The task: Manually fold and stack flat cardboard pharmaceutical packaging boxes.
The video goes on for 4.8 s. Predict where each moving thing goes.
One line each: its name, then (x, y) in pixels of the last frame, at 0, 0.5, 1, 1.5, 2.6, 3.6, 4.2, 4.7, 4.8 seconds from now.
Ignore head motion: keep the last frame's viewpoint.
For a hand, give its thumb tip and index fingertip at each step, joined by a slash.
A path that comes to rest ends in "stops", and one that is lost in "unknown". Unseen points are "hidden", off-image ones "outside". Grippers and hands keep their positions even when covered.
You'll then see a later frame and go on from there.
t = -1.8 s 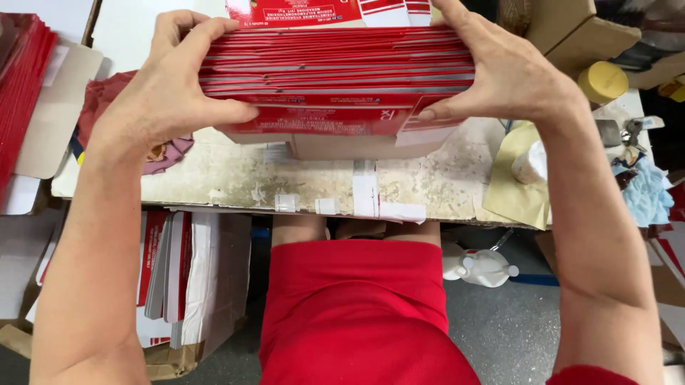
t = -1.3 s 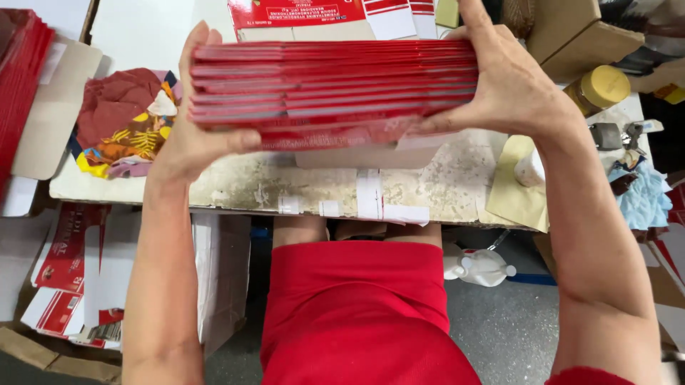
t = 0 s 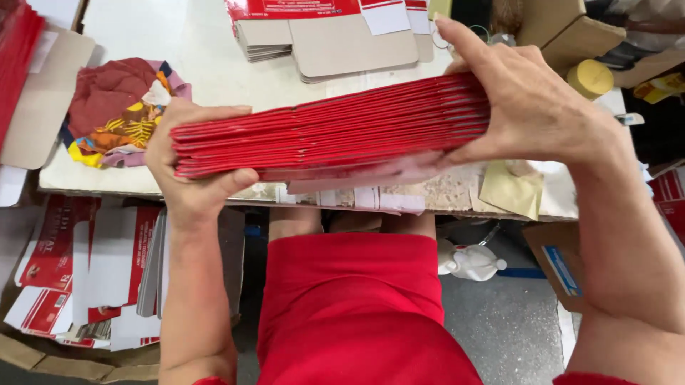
stack of folded red cartons: (330, 130) (335, 64) (326, 63) (328, 70) (323, 81) (325, 93) (332, 99) (328, 83) (329, 87)
multicolored round rag: (123, 112) (123, 112) (123, 112) (133, 116) (225, 39) (215, 47) (239, 54) (166, 74) (206, 47)
left hand: (262, 177)/(233, 118) (261, 102)/(219, 31) (234, 111)/(185, 58) (169, 112)/(165, 104) (216, 63)/(208, 50) (209, 50)/(203, 47) (243, 63)/(246, 60) (191, 41)/(193, 38) (221, 30)/(218, 23)
right hand: (442, 174)/(441, 29) (417, 115)/outside (406, 112)/(445, 1) (408, 114)/(442, 5) (401, 122)/(430, 23) (401, 126)/(429, 25) (401, 126)/(431, 27) (405, 119)/(433, 22) (407, 122)/(432, 21)

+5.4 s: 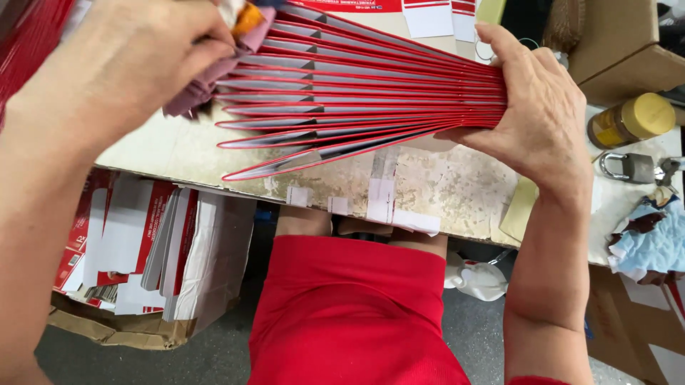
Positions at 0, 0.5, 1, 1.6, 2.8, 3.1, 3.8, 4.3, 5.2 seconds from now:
multicolored round rag: (230, 48) (267, 59) (277, 53) (227, 28) (230, 55) (150, 77) (159, 74) stops
left hand: (226, 51)/(216, 39) (272, 90)/(266, 71) (261, 76)/(253, 62) outside/(235, 14) (247, 55)/(237, 37) (159, 25)/(154, 15) (203, 187)/(232, 152) (149, 148)/(202, 78) (151, 94)/(195, 62)
right hand: (436, 133)/(488, 33) (440, 130)/(488, 20) (436, 131)/(483, 25) (435, 135)/(482, 34) (436, 133)/(485, 26) (434, 134)/(487, 27) (437, 124)/(496, 20) (445, 125)/(515, 4) (444, 128)/outside

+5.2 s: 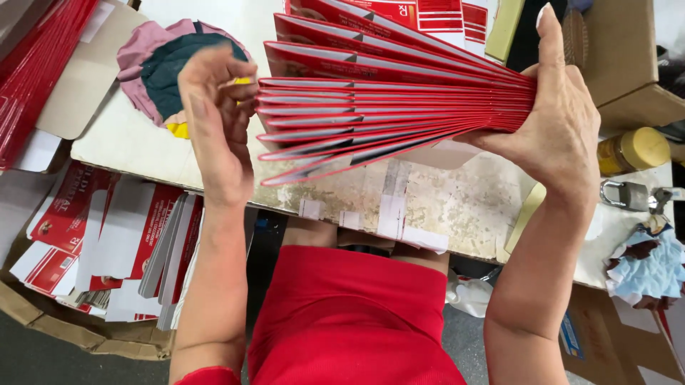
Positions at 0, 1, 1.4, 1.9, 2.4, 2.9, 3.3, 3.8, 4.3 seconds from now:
stack of folded red cartons: (396, 94) (396, 111) (398, 121) (382, 146) (396, 139) (397, 134) (402, 143) (398, 146) (393, 131)
multicolored round rag: (180, 75) (180, 75) (180, 75) (180, 75) (180, 75) (205, 50) (302, 84) (291, 102) (225, 89)
single folded red carton: hidden (410, 47) (383, 41) stops
left hand: (190, 95)/(230, 66) (306, 132)/(291, 79) (296, 143)/(278, 88) (296, 172)/(265, 105) (220, 120)/(225, 49) (192, 58)/(187, 45) (303, 98)/(310, 50) (296, 91)/(334, 72) (215, 54)/(244, 49)
right hand: (458, 141)/(556, 19) (491, 190)/(548, 47) (501, 165)/(587, 39) (470, 190)/(549, 79) (482, 178)/(566, 86) (483, 183)/(581, 92) (476, 187)/(571, 95) (473, 184)/(555, 96) (481, 178)/(553, 98)

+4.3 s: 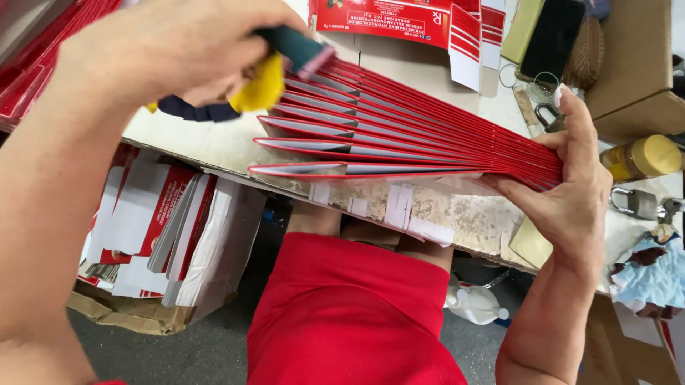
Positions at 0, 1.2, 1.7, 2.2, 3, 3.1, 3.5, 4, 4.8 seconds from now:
stack of folded red cartons: (407, 128) (409, 111) (283, 180) (185, 232) (352, 117) (348, 122) (346, 120) (348, 116) (342, 113)
multicolored round rag: (252, 75) hidden (253, 70) (244, 90) (558, 128) (488, 90) (500, 105) (478, 94) (522, 170)
right hand: (490, 178)/(565, 102) (489, 172)/(590, 100) (494, 127)/(576, 46) (240, 129)/(222, 83) (570, 115)/(661, 44) (480, 87)/(521, 15) (491, 96)/(498, 26) (507, 113)/(521, 40) (537, 171)/(544, 109)

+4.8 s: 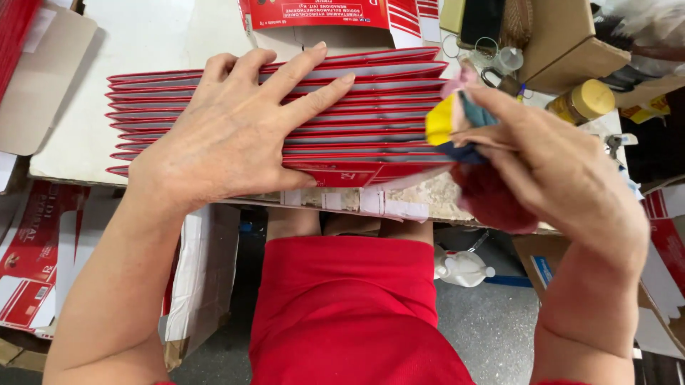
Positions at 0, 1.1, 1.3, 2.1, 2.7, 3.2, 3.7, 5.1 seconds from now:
stack of folded red cartons: (287, 120) (272, 142) (269, 138) (268, 139) (270, 139) (274, 132) (282, 126) (281, 133)
multicolored round rag: (476, 144) (449, 129) stops
left hand: (305, 190)/(344, 85) (229, 171)/(214, 133) (232, 165)/(212, 123) (226, 181)/(199, 129) (232, 175)/(200, 129) (237, 168)/(202, 130) (237, 164)/(216, 128) (235, 158)/(207, 119)
right hand: (488, 143)/(482, 81) (379, 154)/(359, 37) (374, 147)/(364, 26) (363, 149)/(362, 30) (361, 144)/(365, 42) (373, 141)/(369, 47) (368, 131)/(380, 69) (369, 137)/(363, 22)

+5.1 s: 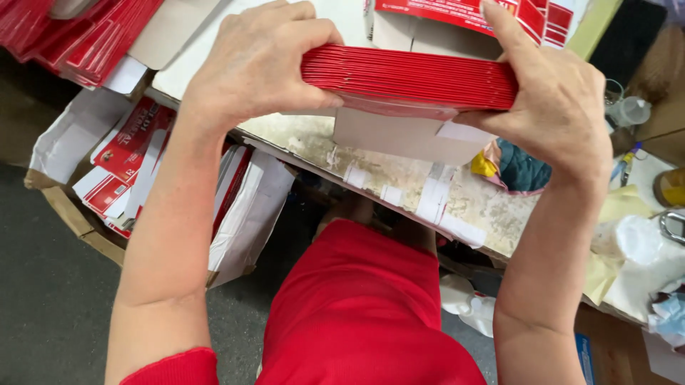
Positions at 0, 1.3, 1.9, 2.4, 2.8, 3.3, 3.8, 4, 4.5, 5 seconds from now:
stack of folded red cartons: (380, 86) outside outside outside outside outside outside outside outside outside
left hand: (332, 96)/(323, 53) (153, 51)/(112, 11) outside outside outside outside outside outside outside outside
right hand: (454, 118)/(498, 1) outside outside outside (334, 46)/outside outside outside outside outside outside

